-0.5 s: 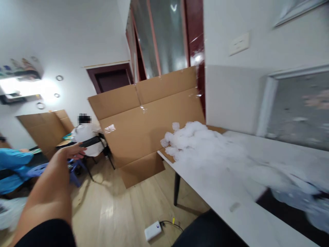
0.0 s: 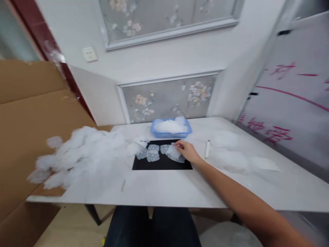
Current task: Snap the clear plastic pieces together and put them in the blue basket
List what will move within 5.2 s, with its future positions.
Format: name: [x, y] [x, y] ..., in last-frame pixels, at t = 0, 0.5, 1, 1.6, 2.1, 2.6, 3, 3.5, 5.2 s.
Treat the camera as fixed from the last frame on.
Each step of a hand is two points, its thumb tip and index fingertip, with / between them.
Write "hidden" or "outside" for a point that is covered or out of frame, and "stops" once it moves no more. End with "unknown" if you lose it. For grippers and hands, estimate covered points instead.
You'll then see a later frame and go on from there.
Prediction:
clear plastic piece: [153, 156] [153, 156] [154, 153] [153, 147] [151, 148] [152, 147] [153, 148] [151, 149] hidden
right hand: [177, 147]/[174, 146] [177, 141]/[175, 138] [176, 145]/[176, 139] [177, 146]/[177, 146] [168, 149]/[166, 141] [168, 141]/[167, 141] [167, 142]/[167, 142] [169, 147]/[174, 146] unknown

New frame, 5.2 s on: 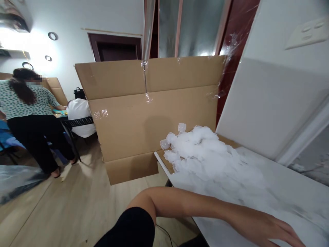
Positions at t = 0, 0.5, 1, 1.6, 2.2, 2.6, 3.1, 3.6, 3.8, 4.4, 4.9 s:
left hand: outside [266, 241]/outside [319, 229]/outside outside outside outside outside outside outside outside outside

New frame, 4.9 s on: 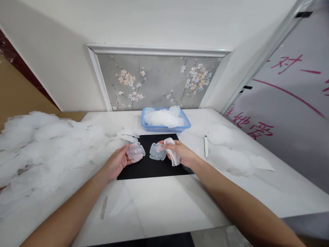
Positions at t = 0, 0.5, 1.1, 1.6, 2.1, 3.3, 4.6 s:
clear plastic piece: hidden hidden hidden hidden hidden [145, 144] [147, 156]
left hand: [130, 144]/[137, 144] [128, 140]/[140, 145] [121, 144]/[126, 145] [110, 142]/[114, 141] [118, 148]/[116, 138] [138, 153]/[148, 150] [143, 154]/[148, 145]
right hand: [161, 144]/[159, 144] [156, 146]/[160, 150] [147, 118]/[150, 111] [161, 109]/[160, 110] [130, 130]/[121, 126] [165, 142]/[167, 142] [171, 138]/[165, 144]

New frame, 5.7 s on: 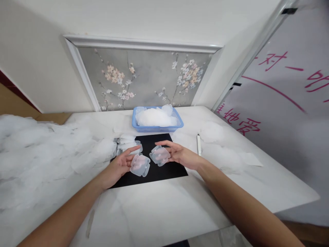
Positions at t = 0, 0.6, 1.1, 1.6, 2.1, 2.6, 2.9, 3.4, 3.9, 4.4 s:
clear plastic piece: [160, 156] [163, 154] [161, 155] [155, 148] [161, 151] [168, 155] [173, 157] [173, 156] [156, 161] hidden
clear plastic piece: [140, 165] [141, 166] [142, 158] hidden hidden hidden hidden hidden hidden hidden
clear plastic piece: hidden hidden hidden [135, 153] [132, 156] [134, 157] [134, 156] [134, 157] [141, 157] hidden
clear plastic piece: hidden hidden hidden hidden [147, 152] [153, 156] [158, 155] [156, 154] [146, 155] hidden
left hand: [136, 168]/[141, 147] [140, 161]/[138, 166] [138, 157]/[140, 158] [131, 154]/[131, 152] [123, 151]/[123, 155] [129, 150]/[129, 150] [128, 148]/[133, 147] [125, 144]/[134, 146] [130, 148]/[137, 148] [126, 160]/[127, 166]
right hand: [166, 159]/[156, 146] [164, 141]/[159, 145] [165, 137]/[157, 145] [151, 151]/[148, 146] [155, 149]/[151, 151] [159, 158]/[162, 159] [160, 149]/[161, 148] [162, 148]/[161, 147] [147, 152]/[151, 151] [143, 157]/[142, 159]

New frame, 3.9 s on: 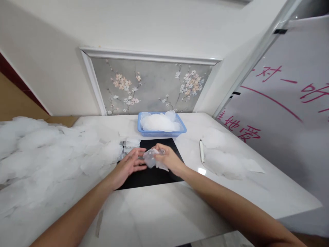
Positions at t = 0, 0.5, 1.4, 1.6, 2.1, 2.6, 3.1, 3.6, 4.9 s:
clear plastic piece: [161, 163] hidden hidden [172, 162] [175, 161] [175, 161] [159, 152] hidden hidden
clear plastic piece: hidden [136, 156] [143, 162] [135, 158] [138, 161] [139, 163] [142, 151] hidden hidden
clear plastic piece: hidden [142, 156] [155, 158] [156, 151] [157, 153] [158, 154] [149, 149] hidden hidden
left hand: [138, 150]/[143, 150] [132, 162]/[133, 167] [139, 168]/[139, 171] [135, 153]/[133, 158] [131, 146]/[138, 150] [131, 146]/[141, 151] [135, 152]/[140, 150] [130, 157]/[132, 155] [132, 156]/[132, 146]
right hand: [153, 154]/[157, 153] [148, 160]/[147, 161] [162, 162]/[160, 161] [160, 152]/[161, 152] [162, 149]/[161, 150] [163, 147]/[165, 151] [147, 143]/[149, 138] [154, 117]/[151, 114] [152, 148]/[148, 150]

